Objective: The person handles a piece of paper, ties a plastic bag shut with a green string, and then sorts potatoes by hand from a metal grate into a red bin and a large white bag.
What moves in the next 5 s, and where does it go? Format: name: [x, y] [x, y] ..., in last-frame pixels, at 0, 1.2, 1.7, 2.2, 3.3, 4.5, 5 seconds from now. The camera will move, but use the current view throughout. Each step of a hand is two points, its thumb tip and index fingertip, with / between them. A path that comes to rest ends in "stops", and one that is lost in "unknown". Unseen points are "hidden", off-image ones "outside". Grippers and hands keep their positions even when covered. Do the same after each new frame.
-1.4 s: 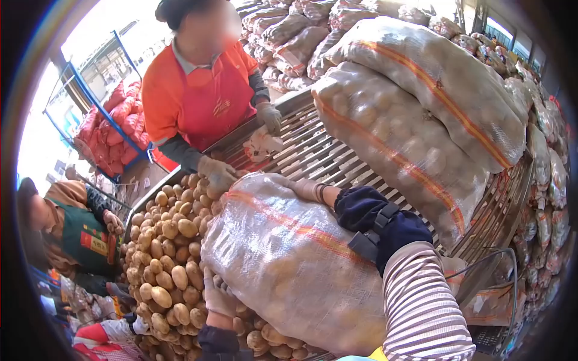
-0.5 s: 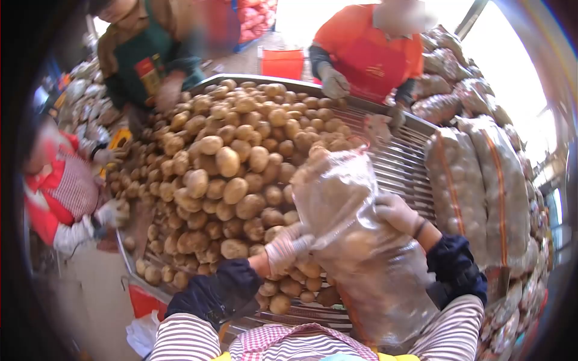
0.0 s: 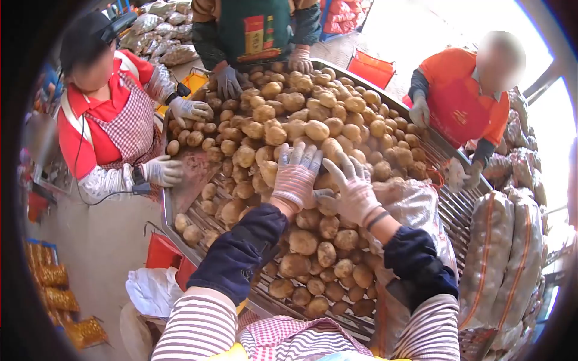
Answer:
crumpled white printed paper: [154, 291] [154, 291] [154, 291] [146, 264] outside outside outside
left hand: [328, 192]/[322, 155] [202, 185]/[199, 176] [184, 232]/[167, 209] [163, 269]/[159, 263] outside unknown
right hand: [323, 199]/[325, 161] [297, 158]/[292, 136] [376, 201]/[386, 183] [373, 187]/[381, 165] outside outside outside

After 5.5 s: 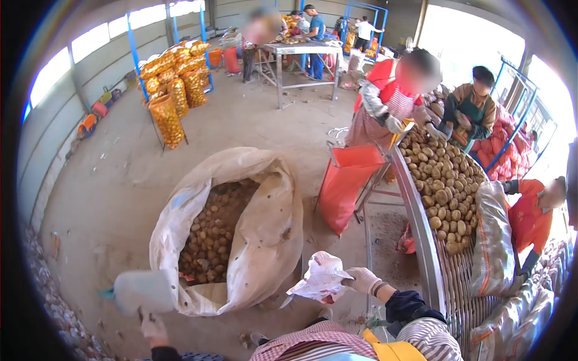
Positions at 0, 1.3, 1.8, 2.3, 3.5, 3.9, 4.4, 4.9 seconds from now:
crumpled white printed paper: [321, 278] [461, 200] [470, 207] [439, 223] [267, 282] outside hidden hidden
grey scoop with teal handle: [143, 292] [420, 154] [426, 131] stops
left hand: [153, 315]/[147, 307] [412, 147]/[412, 149] [449, 207]/[444, 205] [408, 230]/[408, 230] [254, 294]/[251, 288] outside [181, 353]/[174, 355] [334, 201]/[330, 187]
right hand: [342, 284]/[342, 277] [454, 231]/[452, 232] [460, 237]/[457, 237] [436, 245]/[433, 242] [282, 264]/[276, 259] [264, 267]/[257, 260] [303, 264]/[300, 257] [432, 233]/[438, 224]

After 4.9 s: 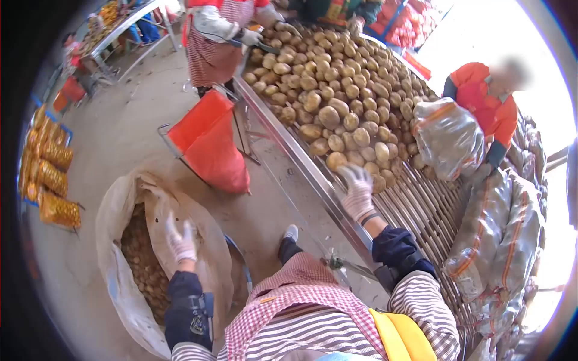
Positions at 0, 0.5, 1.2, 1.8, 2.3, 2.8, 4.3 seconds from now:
left hand: [187, 225]/[172, 213] [319, 131]/[315, 109] [332, 116]/[338, 100] [323, 73]/[332, 55] [278, 82]/[277, 65] [290, 93]/[294, 80] [221, 115]/[231, 117]
right hand: [335, 186]/[338, 170] [347, 148]/[348, 130] [343, 141]/[341, 120] [330, 73]/[328, 58] [335, 91]/[336, 80] [312, 83]/[309, 83] [244, 71]/[240, 57]

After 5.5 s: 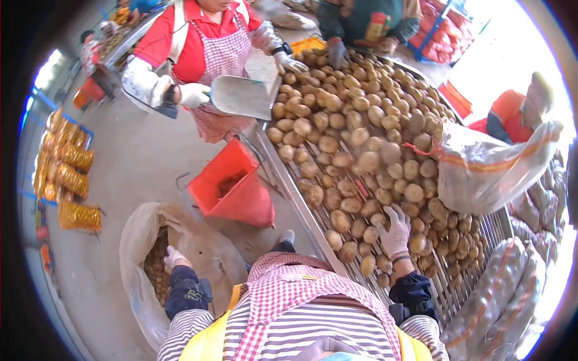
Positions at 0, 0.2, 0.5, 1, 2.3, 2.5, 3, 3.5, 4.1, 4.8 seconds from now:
small cutter with green string: hidden hidden hidden hidden hidden hidden hidden [413, 345] [413, 345] outside
left hand: [170, 244]/[172, 252] [240, 200]/[224, 191] [308, 168]/[301, 143] [309, 166]/[306, 145] [307, 165]/[307, 147] [307, 164]/[307, 147] [306, 162]/[308, 147] [304, 160]/[306, 147] [383, 256]/[393, 240] [414, 324]/[426, 319]
right hand: [377, 225]/[385, 208] [381, 219]/[388, 200] [396, 180]/[403, 164] [386, 121]/[379, 109] [423, 202]/[431, 185] [428, 172]/[434, 155] [386, 116]/[388, 105] [381, 229]/[386, 214] [424, 343]/[429, 348] outside

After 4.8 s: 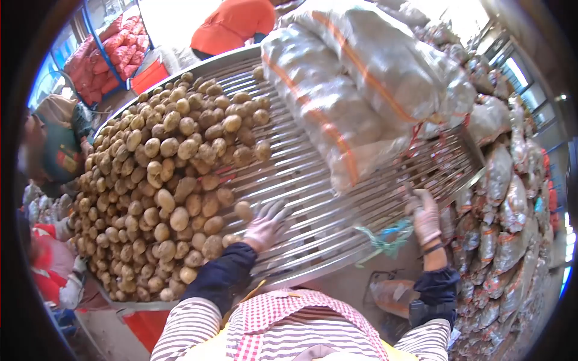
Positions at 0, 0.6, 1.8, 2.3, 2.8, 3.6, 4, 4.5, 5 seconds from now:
small cutter with green string: [393, 235] [371, 89] [284, 75] [282, 87] [279, 94] [285, 97] [285, 106] [286, 108] [301, 101]
full woven potato sack with orange stripe: [321, 108] [321, 108] [321, 108] [324, 102] [328, 103] [333, 103] [339, 110] [336, 105] [332, 101]
left hand: [288, 229]/[289, 209] [268, 181]/[260, 166] stops
right hand: [411, 200]/[411, 193] [389, 37]/[371, 25] [277, 49]/[281, 49] [275, 59]/[278, 58] [274, 70]/[273, 70] [286, 74]/[288, 74] [288, 77]/[290, 78] [295, 81]/[296, 79] [308, 81]/[311, 80]

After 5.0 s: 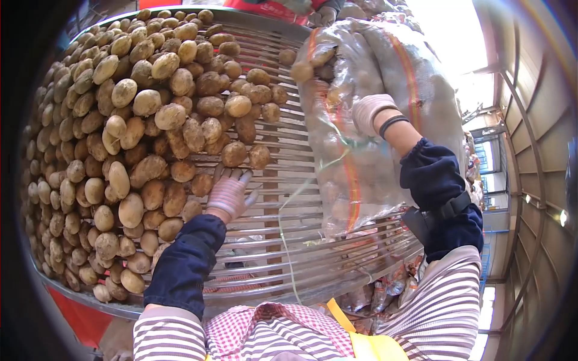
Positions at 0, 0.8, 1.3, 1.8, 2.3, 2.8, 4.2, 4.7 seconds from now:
small cutter with green string: [354, 142] [341, 149] [392, 202] [347, 168] [348, 184] [374, 226] [358, 234] [354, 241]
full woven potato sack with orange stripe: [348, 131] [344, 133] [353, 133] [346, 115] [346, 122] [347, 137] stops
left hand: [255, 192]/[249, 171] [253, 193]/[248, 174] [331, 137]/[345, 120] [329, 138]/[337, 130] [318, 151]/[326, 145] [336, 171]/[347, 159] [325, 197]/[330, 186] [322, 211]/[329, 200]
right hand: [360, 115]/[360, 114] [359, 134]/[356, 132] [398, 176]/[393, 172] [355, 135]/[353, 129] [358, 159]/[358, 158] [386, 200]/[383, 190] [365, 199]/[359, 189] [365, 217]/[358, 210]

